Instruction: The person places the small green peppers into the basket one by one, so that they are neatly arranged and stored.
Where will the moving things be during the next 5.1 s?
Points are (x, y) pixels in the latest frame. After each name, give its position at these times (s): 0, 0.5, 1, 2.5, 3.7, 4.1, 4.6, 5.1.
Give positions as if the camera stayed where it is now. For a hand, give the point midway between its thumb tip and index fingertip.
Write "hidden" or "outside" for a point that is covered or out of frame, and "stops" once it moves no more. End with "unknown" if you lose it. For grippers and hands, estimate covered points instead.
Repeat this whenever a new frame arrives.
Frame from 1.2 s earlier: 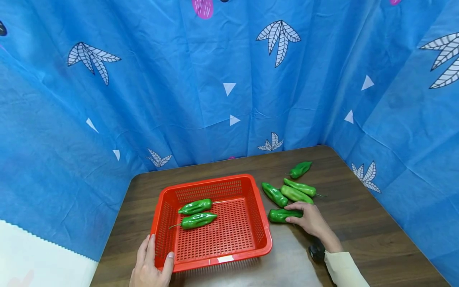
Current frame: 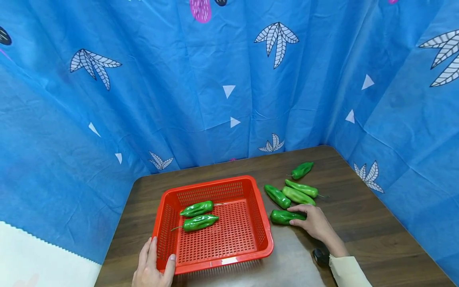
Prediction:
dark green pepper with curved stem: (287, 217) (287, 216) (287, 212) (294, 198) (278, 182) (270, 176) (257, 168) (240, 178)
right hand: (289, 218) (290, 217) (290, 214) (298, 200) (281, 183) (272, 176) (259, 169) (241, 179)

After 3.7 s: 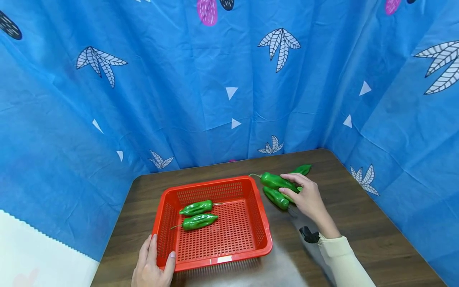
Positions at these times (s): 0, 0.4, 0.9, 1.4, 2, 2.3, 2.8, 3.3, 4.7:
dark green pepper with curved stem: (278, 183) (270, 176) (258, 169) (240, 178) (220, 183) (206, 189) (196, 199) (191, 208) (200, 230)
right hand: (281, 184) (272, 176) (259, 169) (242, 178) (221, 183) (207, 190) (197, 200) (191, 209) (201, 230)

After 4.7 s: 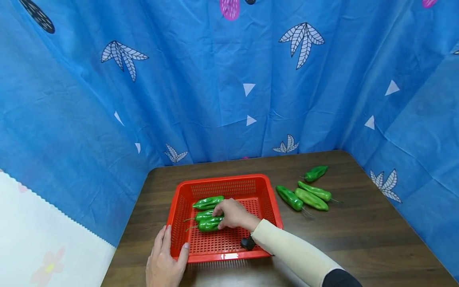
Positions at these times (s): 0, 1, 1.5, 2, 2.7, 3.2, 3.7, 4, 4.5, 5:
right hand: (213, 225) (212, 228) (212, 227) (211, 227) (206, 219) (203, 215) (212, 192) (222, 182) (246, 168) (279, 159)

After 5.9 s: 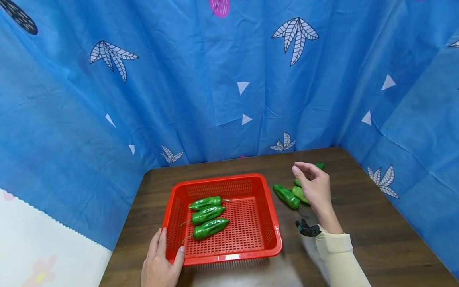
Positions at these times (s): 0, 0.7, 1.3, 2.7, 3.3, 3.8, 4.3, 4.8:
glossy green pepper: (286, 196) (286, 196) (286, 196) (282, 195) (285, 193) (287, 188) (287, 181) (280, 173)
right hand: (295, 167) (293, 181) (291, 190) (288, 200) (291, 199) (294, 193) (295, 187) (287, 177)

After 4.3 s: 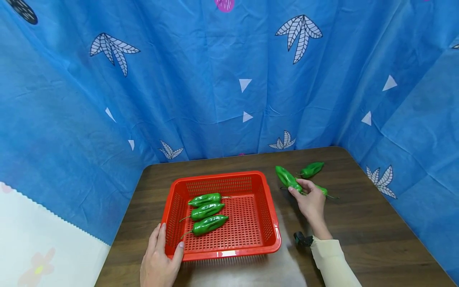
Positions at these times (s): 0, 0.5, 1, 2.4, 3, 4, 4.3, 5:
glossy green pepper: (288, 179) (282, 170) (263, 162) (217, 167) (208, 181) (204, 198) stops
right hand: (294, 185) (287, 176) (270, 167) (223, 170) (213, 184) (209, 200) stops

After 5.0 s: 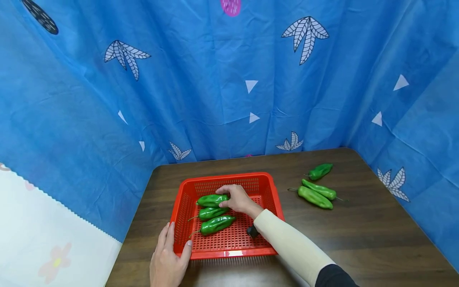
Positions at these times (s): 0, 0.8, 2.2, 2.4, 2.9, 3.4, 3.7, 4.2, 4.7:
right hand: (216, 201) (219, 188) (270, 142) (287, 139) (315, 159) (323, 180) (326, 187) (325, 194) (322, 197)

